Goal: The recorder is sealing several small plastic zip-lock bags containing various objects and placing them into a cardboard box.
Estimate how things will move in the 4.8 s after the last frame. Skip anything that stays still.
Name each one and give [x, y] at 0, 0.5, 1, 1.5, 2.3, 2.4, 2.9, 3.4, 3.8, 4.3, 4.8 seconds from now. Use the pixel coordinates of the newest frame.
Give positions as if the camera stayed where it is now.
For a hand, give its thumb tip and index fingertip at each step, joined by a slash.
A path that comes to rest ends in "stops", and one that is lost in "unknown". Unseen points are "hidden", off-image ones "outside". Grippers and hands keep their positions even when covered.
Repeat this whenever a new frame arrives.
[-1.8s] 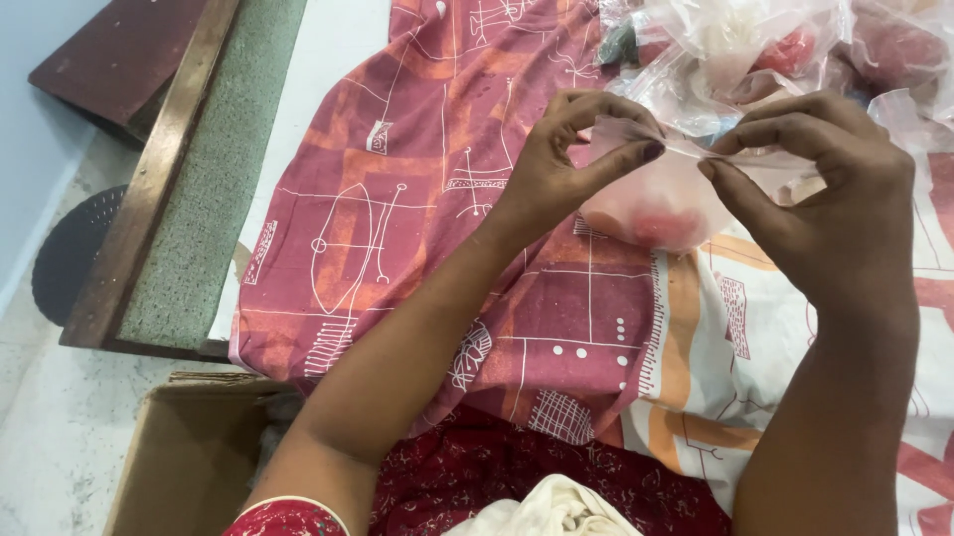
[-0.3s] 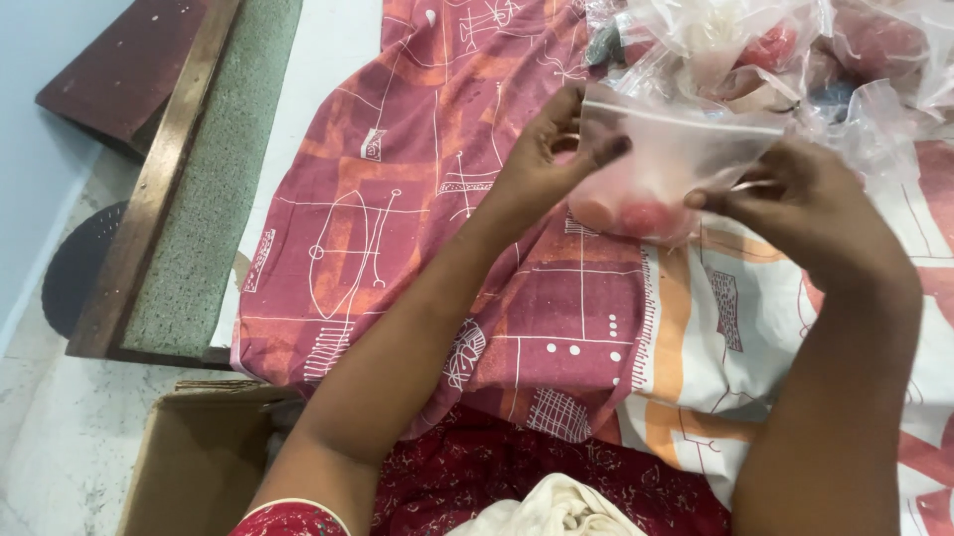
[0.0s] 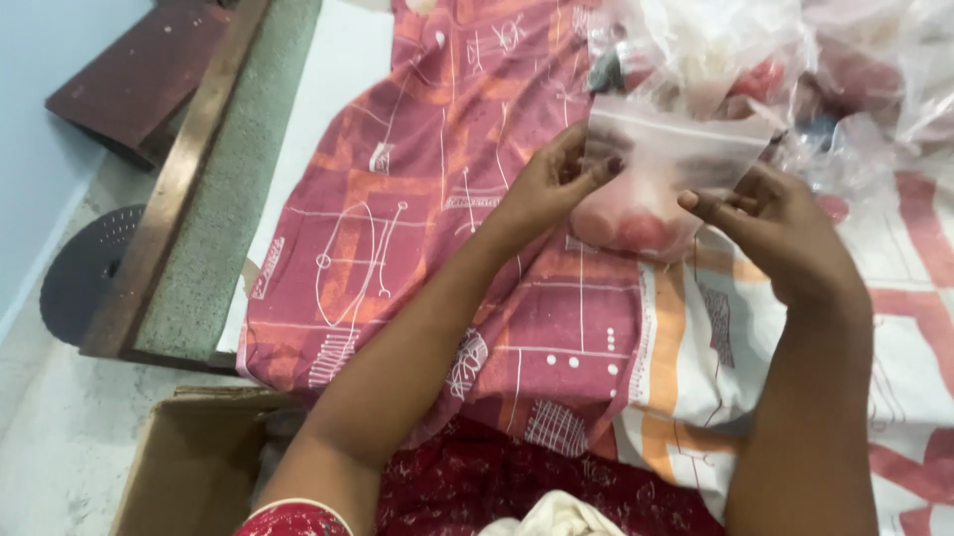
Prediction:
zip-lock bag with red and peach pieces: [659, 182] [661, 185] [659, 178] [676, 182] [679, 166] [679, 164] [668, 199] [654, 205] [643, 206] [640, 204] [648, 211]
left hand: [621, 177]/[623, 147] [632, 191]/[629, 149] [605, 155]/[608, 132] [639, 178]/[622, 114] [630, 156]/[628, 109] [628, 156]/[628, 113] [624, 154]/[633, 118] [607, 165]/[620, 166] [589, 136]/[628, 148] [619, 192]/[616, 136] [626, 202]/[635, 185]
right hand: [688, 207]/[691, 181] [674, 205]/[676, 167] [698, 181]/[691, 166] [719, 176]/[714, 162] [703, 189]/[697, 168] [703, 185]/[699, 162] [726, 178]/[721, 146] [722, 197]/[717, 178] [702, 204]/[682, 194] [680, 208]/[677, 200] [694, 194]/[691, 162]

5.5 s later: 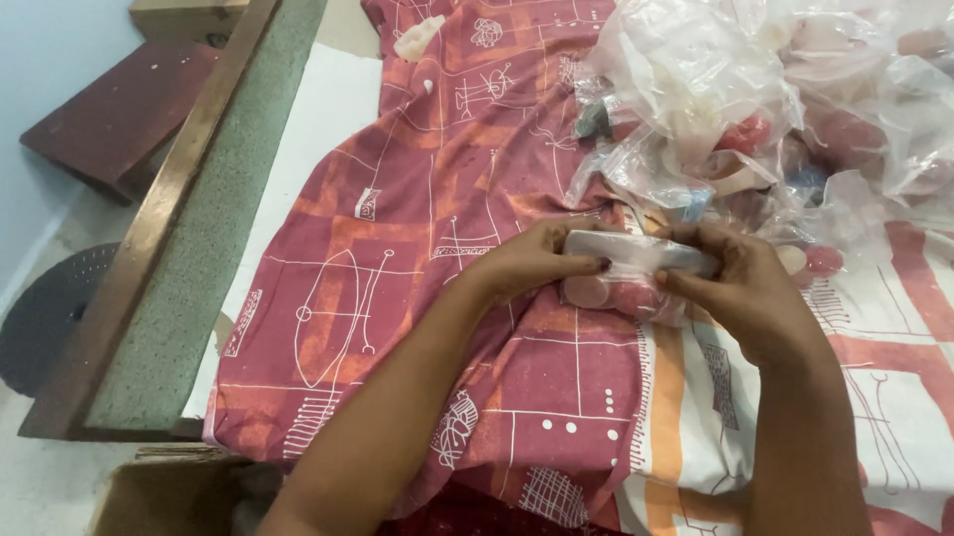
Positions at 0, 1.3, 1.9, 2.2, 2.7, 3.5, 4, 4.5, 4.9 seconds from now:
zip-lock bag with red and peach pieces: [629, 274] [492, 411] outside outside outside outside hidden hidden hidden
left hand: [602, 266]/[620, 239] [464, 419]/[479, 393] outside outside outside outside outside unknown
right hand: [661, 278]/[659, 243] [486, 442]/[469, 415] outside [301, 517]/[297, 508] outside outside outside [339, 473]/[317, 459] [562, 274]/[562, 262]

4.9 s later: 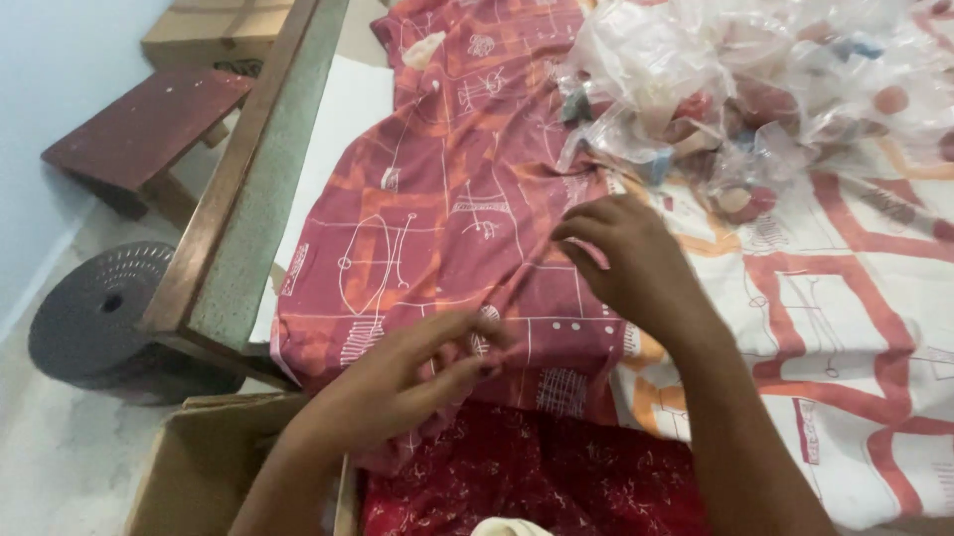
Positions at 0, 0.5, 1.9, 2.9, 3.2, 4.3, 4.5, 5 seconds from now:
zip-lock bag with blue, orange and cream pieces: [623, 144] [688, 71] [559, 63] [570, 33] stops
zip-lock bag with dark red round piece: [760, 174] [760, 174] [782, 65] outside outside [685, 17] [683, 23] outside
left hand: [485, 370]/[505, 344] [699, 115]/[700, 83] [523, 76]/[535, 53] [682, 61]/[681, 44] [729, 110]/[696, 90] [689, 93]/[686, 104] [692, 91]/[681, 107] [709, 98]/[698, 99]
right hand: [559, 248]/[558, 236] [765, 140]/[766, 112] [860, 118]/[846, 98] [763, 87]/[772, 83] [738, 81]/[731, 88] [727, 97]/[716, 92] [724, 103]/[714, 97] [722, 92]/[709, 90]

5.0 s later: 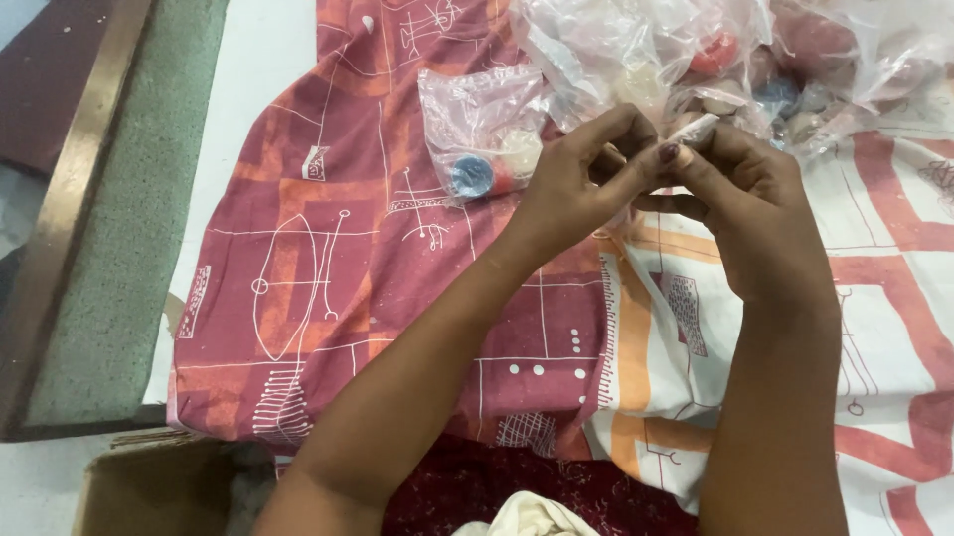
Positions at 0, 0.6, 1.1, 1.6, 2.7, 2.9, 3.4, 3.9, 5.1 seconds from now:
zip-lock bag with dark red round piece: [663, 156] [633, 176] [643, 178] [633, 178] [621, 185] [616, 185] [611, 187] [608, 187] [592, 181]
small beige cup: [679, 115] [679, 115] hidden hidden hidden hidden [692, 124] [614, 169] [572, 209]
left hand: [663, 160]/[649, 157] [626, 126]/[621, 129] [630, 124]/[598, 136] [630, 136]/[599, 142] [623, 145]/[600, 153] [618, 147]/[597, 157] [622, 143]/[598, 153] [613, 137]/[595, 149] [602, 142]/[597, 110]
right hand: [679, 157]/[662, 152] [683, 171]/[669, 179] [714, 177]/[703, 180] [692, 174]/[674, 131] [662, 193]/[669, 121] [663, 194]/[666, 128] [681, 169]/[715, 113] [623, 196]/[658, 146] [642, 226]/[640, 191]

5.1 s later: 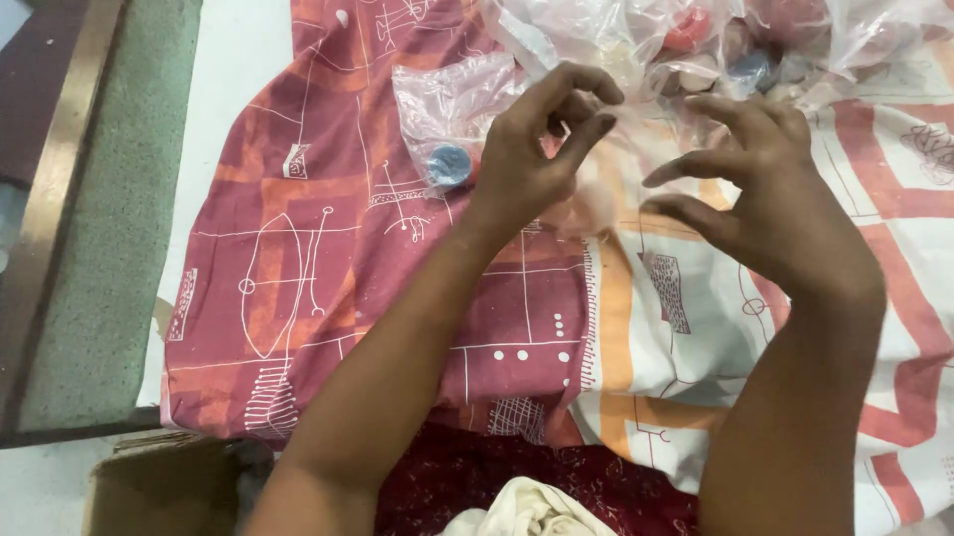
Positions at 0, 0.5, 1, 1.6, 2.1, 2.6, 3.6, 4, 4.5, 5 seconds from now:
zip-lock bag with dark red round piece: [608, 171] [632, 133] [598, 114] [607, 108] [597, 108] [596, 110] [582, 121] [647, 148] [656, 162] [674, 158]
small beige cup: [587, 205] [610, 157] [584, 138] [590, 138] [585, 136] [584, 136] [571, 143] [624, 174] [625, 181] [670, 172]
small clear bag with brown pieces: [698, 119] [698, 119] [756, 142] [751, 151] [748, 157] [748, 157] hidden hidden hidden hidden
clear bag with cream and reddish pieces: hidden [723, 72] [723, 72] [723, 72] [779, 99] [828, 164] [928, 173] stops
small coral-pink cup: hidden hidden hidden hidden hidden hidden hidden [770, 109] [731, 174] [738, 205]
left hand: [619, 130]/[613, 96] [604, 100]/[620, 69] [561, 81]/[574, 51] [569, 86]/[585, 59] [554, 82]/[565, 57] [553, 81]/[564, 55] [543, 92]/[553, 61] [594, 103]/[608, 76] [640, 133]/[627, 79] [651, 129]/[653, 106]
right hand: [660, 217]/[659, 181] [860, 123]/[835, 83] [855, 146]/[831, 105] [727, 153]/[696, 130] [849, 104]/[823, 78] [897, 110]/[880, 95] [673, 93]/[696, 81] [752, 136]/[770, 83] [747, 184]/[751, 142] [707, 154]/[721, 124]

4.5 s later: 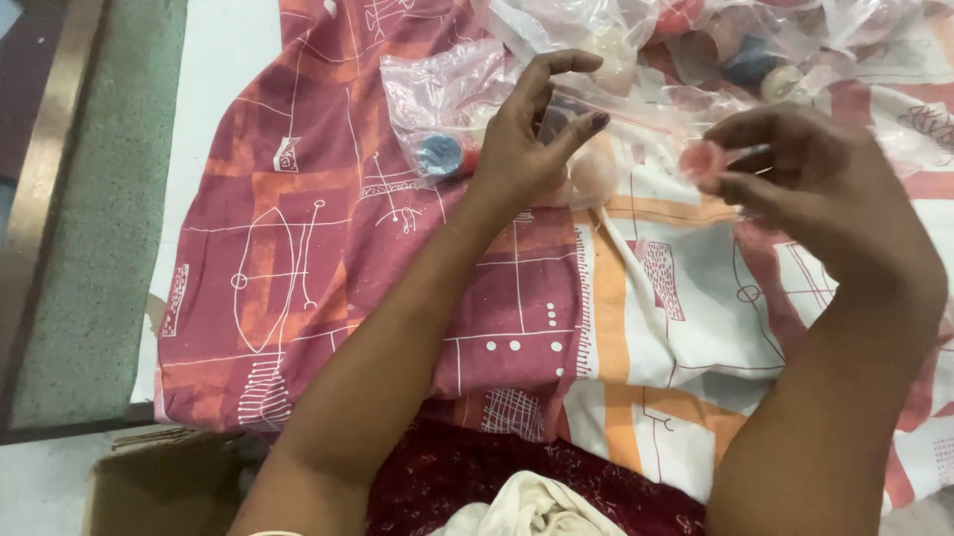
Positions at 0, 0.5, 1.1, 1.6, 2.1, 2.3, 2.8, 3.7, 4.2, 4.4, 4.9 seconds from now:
zip-lock bag with dark red round piece: [626, 152] [640, 148] [654, 164] [647, 161] [645, 164] [644, 165] [643, 177] [655, 166] [641, 178] stops
small beige cup: [595, 173] [637, 163] [658, 185] [638, 183] [632, 174] [632, 174] [641, 186] [656, 176] [638, 194] stops
small coral-pink cup: [702, 161] [708, 195] [708, 197] [712, 200] [716, 204] [715, 202] [705, 208] [716, 205] hidden hidden hidden
left hand: [607, 122]/[591, 66] [615, 119]/[616, 94] [641, 139]/[636, 114] [635, 129]/[640, 97] [632, 137]/[607, 75] [631, 140]/[603, 74] [628, 146]/[614, 87] [619, 130]/[601, 121] [628, 151]/[611, 140] [621, 142]/[617, 132] [617, 143]/[611, 129]
right hand: [719, 172]/[722, 127] [672, 143]/[686, 111] [678, 137]/[692, 113] [665, 141]/[679, 117] [677, 141]/[700, 140] [677, 146]/[702, 143] [658, 150]/[675, 145] [683, 140]/[703, 117] [642, 159]/[661, 133] [656, 149]/[668, 139] [649, 158]/[658, 147]

